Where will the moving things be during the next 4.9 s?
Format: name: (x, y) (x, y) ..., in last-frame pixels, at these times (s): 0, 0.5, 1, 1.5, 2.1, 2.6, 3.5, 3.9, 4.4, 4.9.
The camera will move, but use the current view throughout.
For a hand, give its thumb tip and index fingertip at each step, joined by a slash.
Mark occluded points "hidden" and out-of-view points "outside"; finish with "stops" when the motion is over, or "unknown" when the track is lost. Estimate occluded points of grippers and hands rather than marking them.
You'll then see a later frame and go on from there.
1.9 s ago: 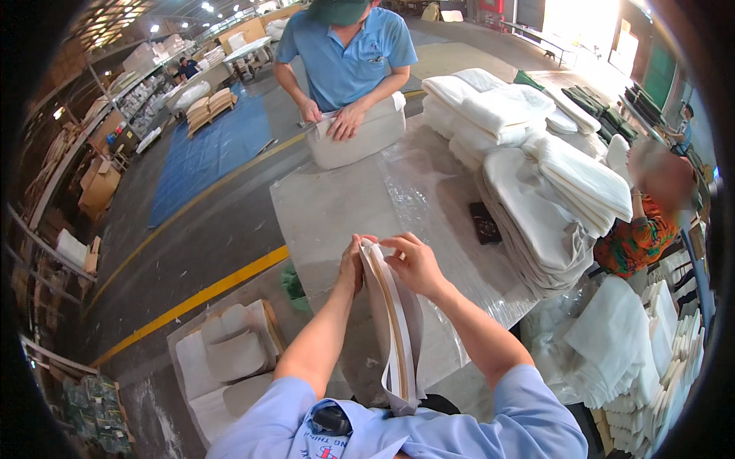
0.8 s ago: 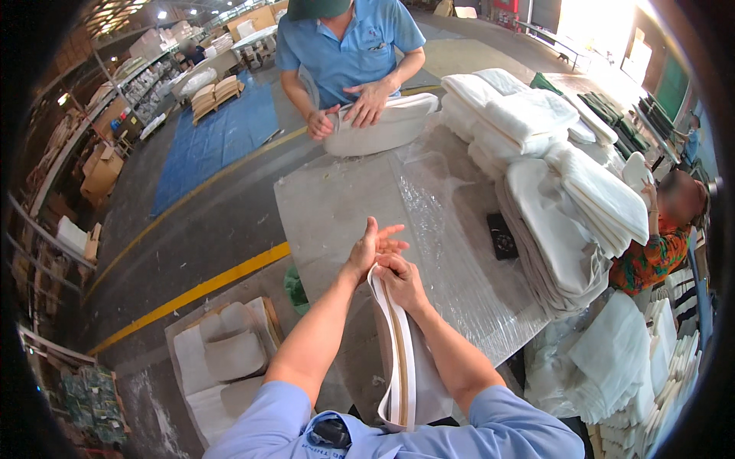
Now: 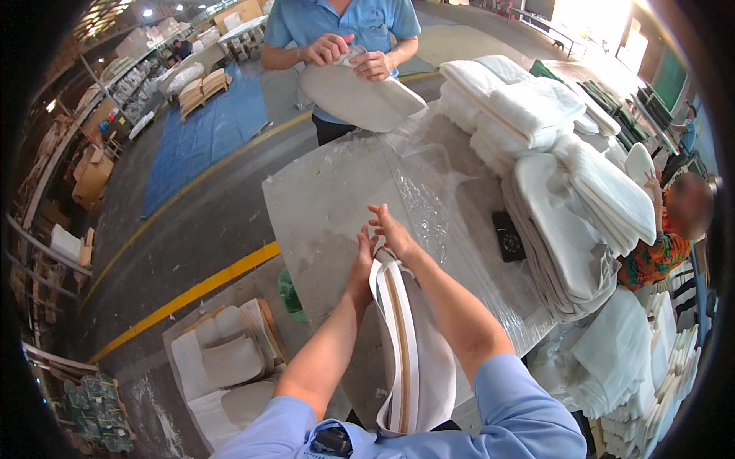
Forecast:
padded chair back with beige fabric cover: (409, 342) (404, 346) (414, 339) (413, 339) (435, 348) (442, 355) (384, 363) (395, 358) (384, 347) (403, 352)
left hand: (357, 230)/(370, 224) (372, 217)/(373, 209) (361, 221)/(379, 216) (377, 226)/(400, 224) (422, 282)/(440, 282) (417, 357)/(429, 358) (318, 270)/(331, 276) (322, 264)/(333, 270) (323, 255)/(331, 259) (336, 249)/(341, 252)
right hand: (384, 202)/(371, 204) (386, 221)/(382, 206) (387, 259)/(376, 240) (396, 267)/(395, 270) (435, 278)/(428, 279) (450, 289)/(440, 287) outside unknown

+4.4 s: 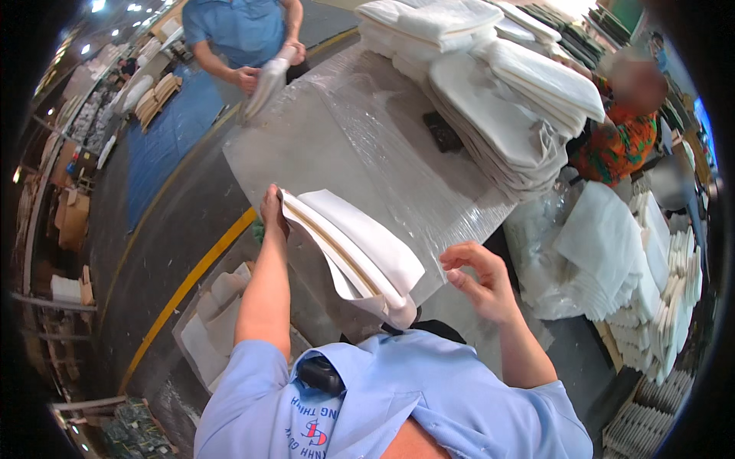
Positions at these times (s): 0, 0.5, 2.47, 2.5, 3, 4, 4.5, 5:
padded chair back with beige fabric cover: (349, 255) (356, 243) (419, 256) (420, 258) (421, 254) (423, 257) (417, 250) (410, 250)
left hand: (276, 181)/(286, 184) (285, 171)/(292, 175) (468, 184)/(473, 174) (468, 183)/(472, 175) (463, 177)/(460, 178) (454, 186)/(454, 186) (454, 173)/(455, 177) (463, 163)/(474, 180)
right hand: (447, 282)/(444, 265) (415, 302)/(424, 279) (480, 184)/(471, 202) (480, 184)/(471, 202) (491, 179)/(475, 178) (468, 166)/(466, 161) (493, 173)/(464, 162) (488, 187)/(473, 179)

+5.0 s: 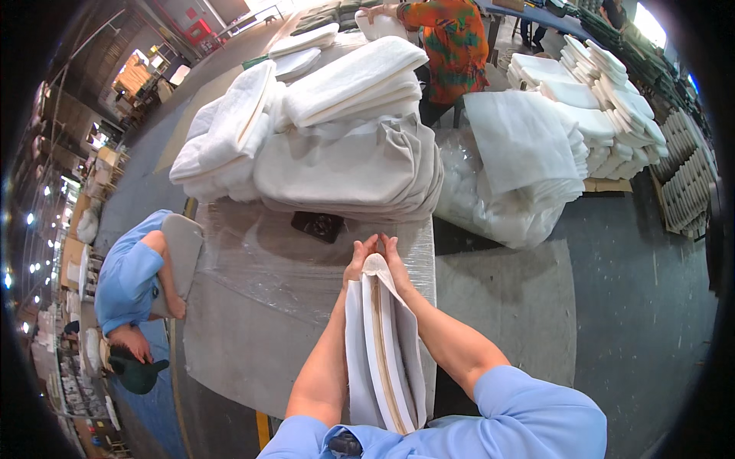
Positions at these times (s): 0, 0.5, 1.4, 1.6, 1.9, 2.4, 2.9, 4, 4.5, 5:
padded chair back with beige fabric cover: (382, 347) (382, 345) (305, 344) (297, 394) (308, 428) (318, 438) outside (325, 424) (361, 364) (357, 355)
left hand: (349, 239)/(373, 236) (353, 245)/(368, 232) (245, 264)/(266, 234) (260, 418)/(247, 322) outside/(265, 389) (269, 433)/(242, 366) (266, 453)/(244, 384) (273, 418)/(273, 359) (336, 382)/(337, 350) (342, 373)/(354, 352)
right hand: (389, 235)/(372, 234) (367, 244)/(373, 223) (344, 335)/(328, 235) (329, 365)/(315, 273) (275, 370)/(244, 329) (297, 375)/(242, 302) outside/(259, 353) (317, 401)/(284, 326) (370, 354)/(361, 320) (370, 356)/(360, 331)

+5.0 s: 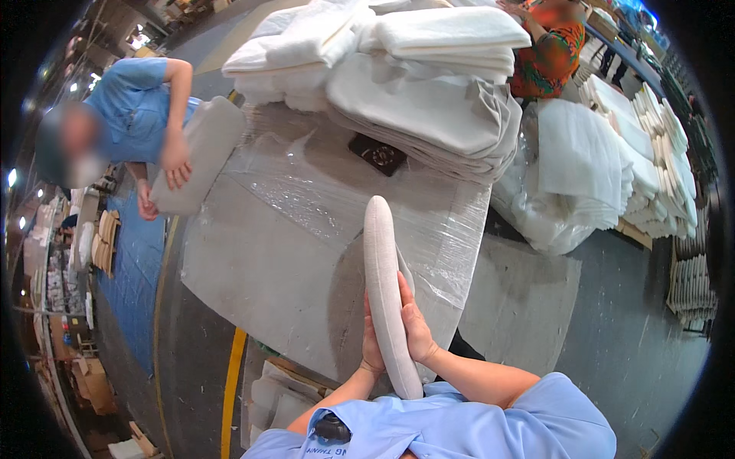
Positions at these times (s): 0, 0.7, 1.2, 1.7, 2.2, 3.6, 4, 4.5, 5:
padded chair back with beige fabric cover: (387, 298) (395, 290) (388, 288) (388, 290) (392, 297) (384, 363) (407, 362) stops
left hand: (363, 314)/(378, 295) (338, 253)/(348, 232) (357, 257)/(370, 242) (348, 259)/(356, 240) (378, 332)/(385, 320) (320, 388)/(322, 370) (344, 369)/(327, 365) (381, 339)/(371, 324) (376, 326)/(369, 334)
right hand: (410, 302)/(399, 274) (424, 230)/(413, 207) (405, 246)/(395, 221) (411, 245)/(398, 225) (408, 309)/(399, 286) (481, 293)/(475, 296) (453, 309)/(465, 298) (441, 297)/(446, 292) (424, 295)/(432, 291)

